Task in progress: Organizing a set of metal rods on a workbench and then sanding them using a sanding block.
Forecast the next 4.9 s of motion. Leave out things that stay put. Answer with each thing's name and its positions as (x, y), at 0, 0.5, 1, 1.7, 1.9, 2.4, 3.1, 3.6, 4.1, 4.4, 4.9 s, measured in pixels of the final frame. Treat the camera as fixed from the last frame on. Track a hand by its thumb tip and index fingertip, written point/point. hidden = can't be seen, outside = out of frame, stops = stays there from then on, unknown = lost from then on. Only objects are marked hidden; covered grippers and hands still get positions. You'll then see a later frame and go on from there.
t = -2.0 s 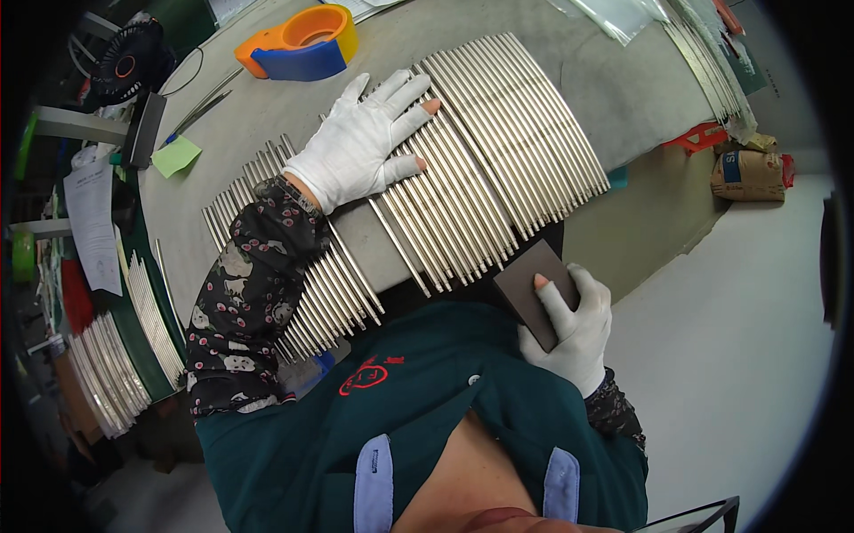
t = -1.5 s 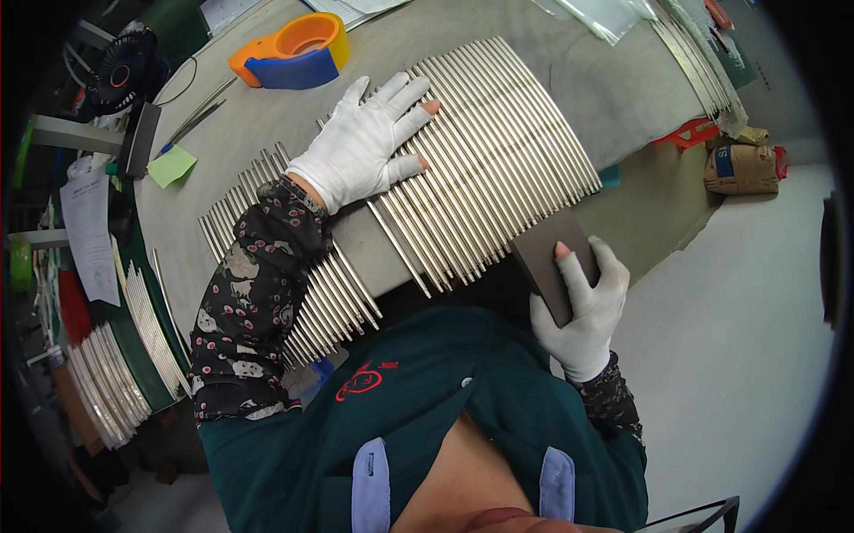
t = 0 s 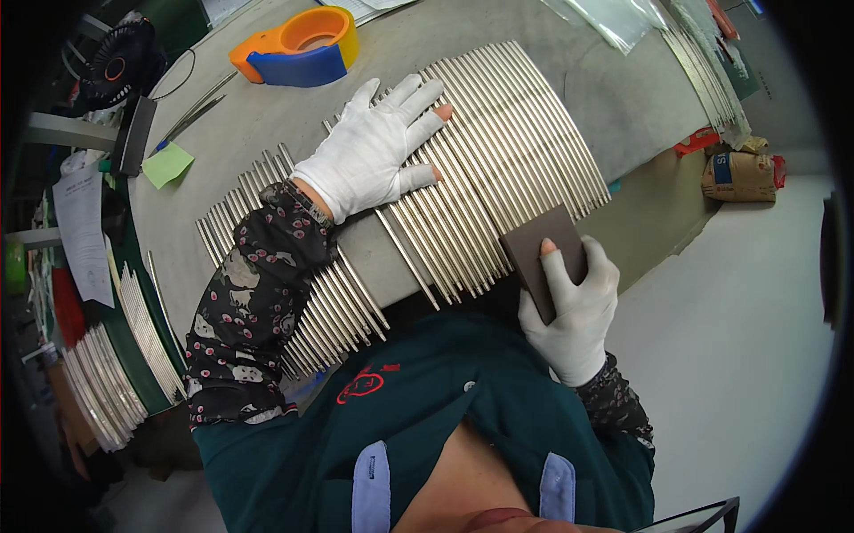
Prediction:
dark brown sanding block: (543, 256) (509, 190) (541, 258) (571, 259) (539, 270) (524, 248) (558, 256) (499, 227) (558, 286) (551, 275) (489, 220)
right hand: (527, 279)/(538, 232) (511, 241)/(514, 187) (532, 287)/(544, 239) (554, 292)/(573, 245) (535, 304)/(548, 259) (516, 280)/(526, 231) (545, 288)/(564, 245) (495, 269)/(503, 218) (549, 318)/(561, 272) (542, 309)/(558, 263) (488, 272)/(495, 218)

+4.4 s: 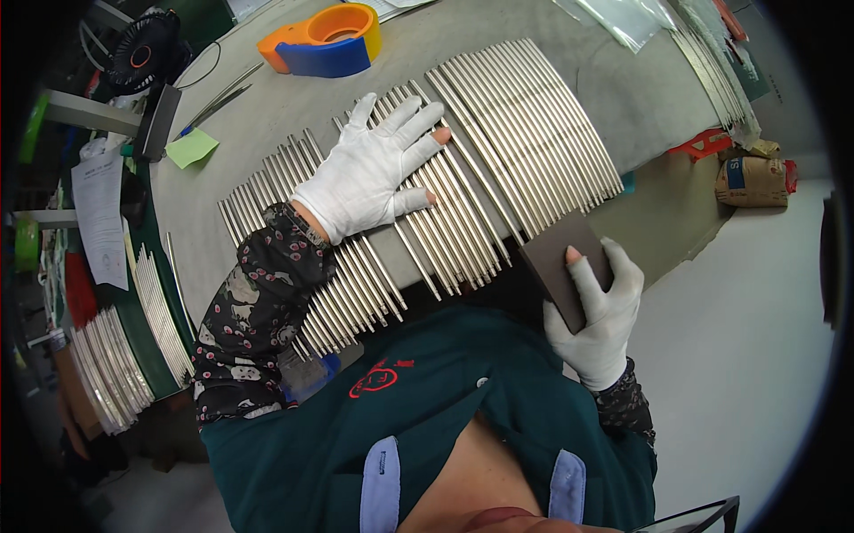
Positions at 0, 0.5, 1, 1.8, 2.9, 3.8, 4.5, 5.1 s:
dark brown sanding block: (566, 265) (506, 210) (529, 255) (541, 266) (531, 271) (544, 264) (526, 271) (486, 218)
right hand: (556, 300)/(572, 252) (504, 262)/(512, 207) (528, 287)/(531, 238) (533, 299)/(544, 255) (528, 302)/(534, 257) (536, 298)/(546, 249) (522, 306)/(530, 259) (492, 270)/(494, 217)

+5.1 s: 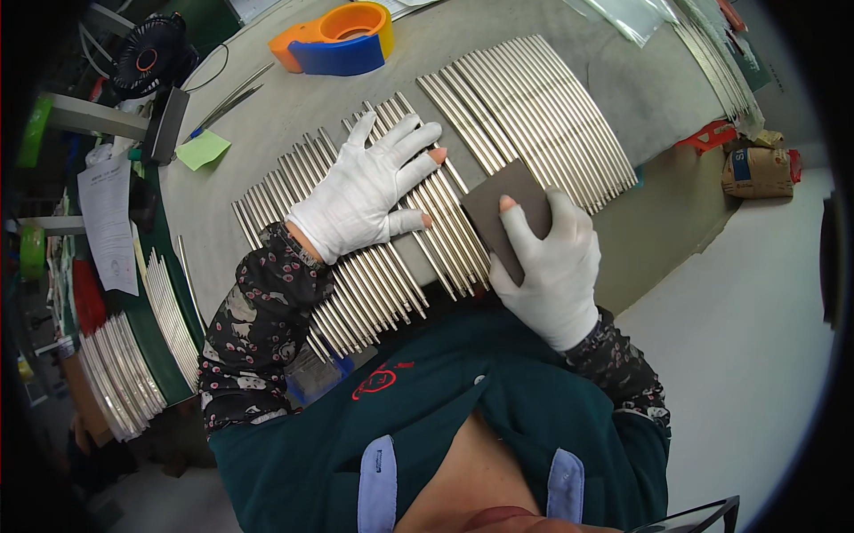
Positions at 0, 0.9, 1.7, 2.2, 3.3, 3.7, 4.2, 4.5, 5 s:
dark brown sanding block: (506, 213) (523, 251) (495, 207) (545, 274) (529, 278) (552, 268) (507, 231) (508, 227) (531, 282)
left hand: (435, 226)/(449, 149) (438, 221)/(443, 143) (441, 218)/(446, 139) (421, 223)/(429, 149) (424, 227)/(425, 147) (429, 233)/(435, 153) (441, 227)/(452, 144) (446, 227)/(454, 141) (430, 240)/(440, 152)
right hand: (512, 265)/(514, 212) (516, 285)/(521, 233) (504, 260)/(501, 208) (539, 307)/(547, 262) (534, 314)/(532, 271) (550, 301)/(559, 256) (506, 270)/(511, 221) (509, 273)/(515, 224) (526, 308)/(534, 263)

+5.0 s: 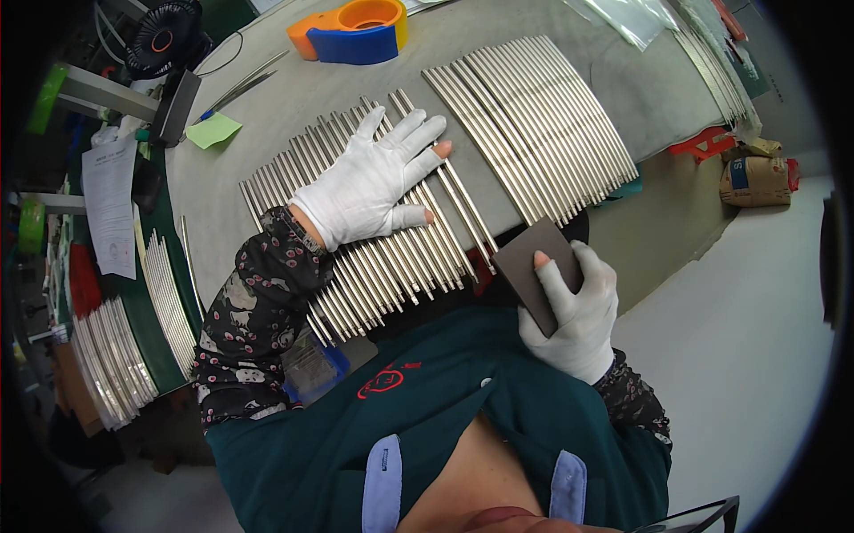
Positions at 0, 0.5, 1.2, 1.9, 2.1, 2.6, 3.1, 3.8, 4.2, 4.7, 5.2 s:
dark brown sanding block: (536, 270) (498, 210) (508, 235) (554, 274) (559, 254) (561, 265) (530, 259) (545, 270) (521, 263) (485, 212) (539, 269)
left hand: (437, 227)/(448, 142) (434, 228)/(446, 141) (416, 227)/(430, 149) (416, 224)/(429, 149) (423, 220)/(434, 145) (431, 221)/(438, 139) (451, 213)/(454, 132) (451, 212)/(450, 130) (423, 217)/(432, 143) (425, 218)/(432, 142) unknown
right hand: (530, 298)/(540, 250) (503, 262)/(504, 208) (508, 281)/(512, 227) (549, 308)/(553, 262) (559, 291)/(568, 241) (555, 298)/(568, 250) (526, 289)/(533, 238) (541, 300)/(544, 252) (519, 291)/(521, 243) (496, 262)/(491, 209) (536, 305)/(542, 255)

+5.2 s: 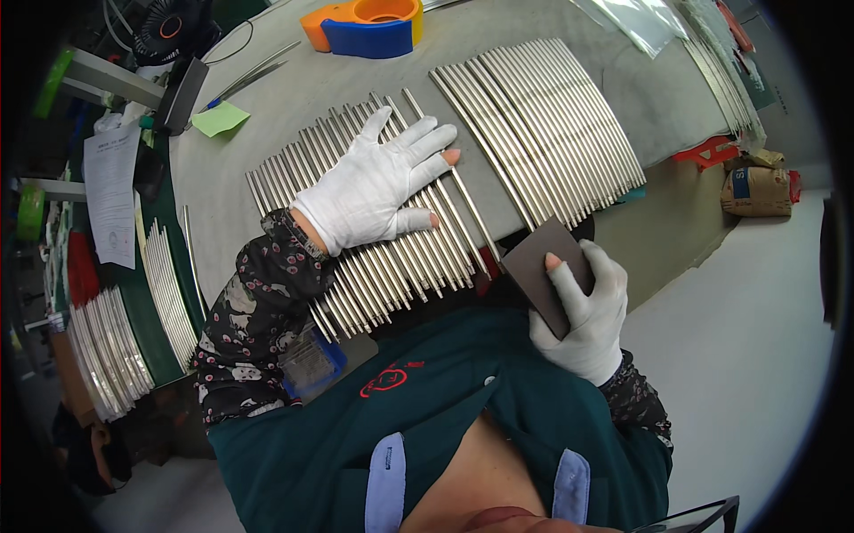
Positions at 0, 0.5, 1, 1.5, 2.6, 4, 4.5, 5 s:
dark brown sanding block: (547, 270) (512, 246) (556, 265) (597, 257) (504, 204) (491, 269) (568, 257) (545, 265)
set of shiny metal rods: (442, 186) (442, 187) (453, 185) (459, 181) (450, 180) (449, 176) (447, 183) (441, 184)
right hand: (542, 306)/(551, 256) (511, 281)/(512, 230) (550, 296)/(556, 252) (587, 287)/(608, 242) (508, 257)/(511, 201) (505, 279)/(493, 272) (560, 285)/(589, 242) (537, 305)/(545, 249)

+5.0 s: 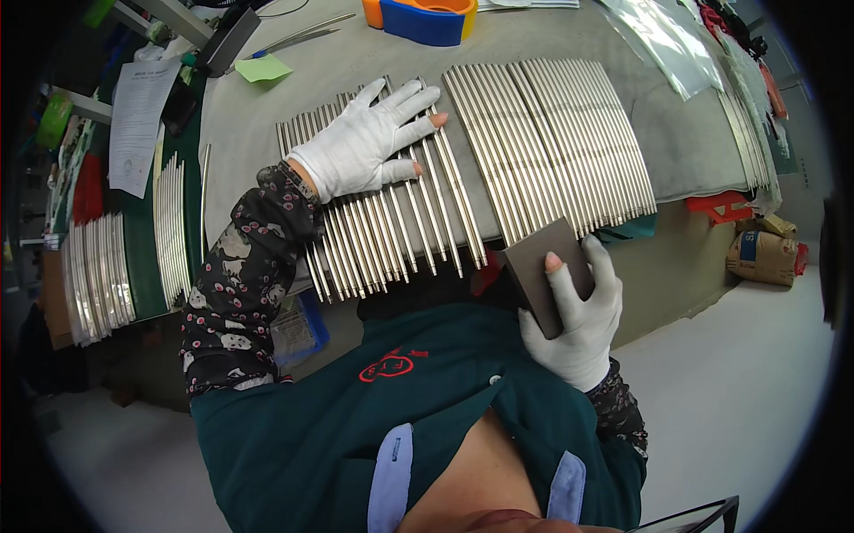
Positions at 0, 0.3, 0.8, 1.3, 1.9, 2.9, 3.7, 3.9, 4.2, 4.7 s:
dark brown sanding block: (548, 272) (513, 260) (523, 268) (525, 272) (495, 245) (538, 301) (566, 272) (603, 279) (627, 281) (631, 246)
set of shiny metal rods: (463, 176) (462, 177) (465, 179) (462, 178) (459, 178) (473, 170) (491, 162) (493, 165) (508, 162) (522, 160)
left hand: (419, 175)/(443, 115) (421, 179)/(445, 118) (447, 170)/(471, 109) (450, 172)/(470, 107) (448, 166)/(465, 105) (438, 96)/(445, 53) (482, 133)/(508, 85) (536, 163)/(562, 124) (576, 155)/(597, 122) (599, 150)/(617, 119)
right hand: (532, 311)/(552, 253) (506, 294)/(513, 242) (514, 299)/(521, 249) (521, 309)/(525, 260) (489, 282)/(493, 230) (529, 337)/(538, 293) (551, 305)/(575, 264) (584, 306)/(611, 271) (609, 303)/(638, 273) (613, 276)/(641, 240)

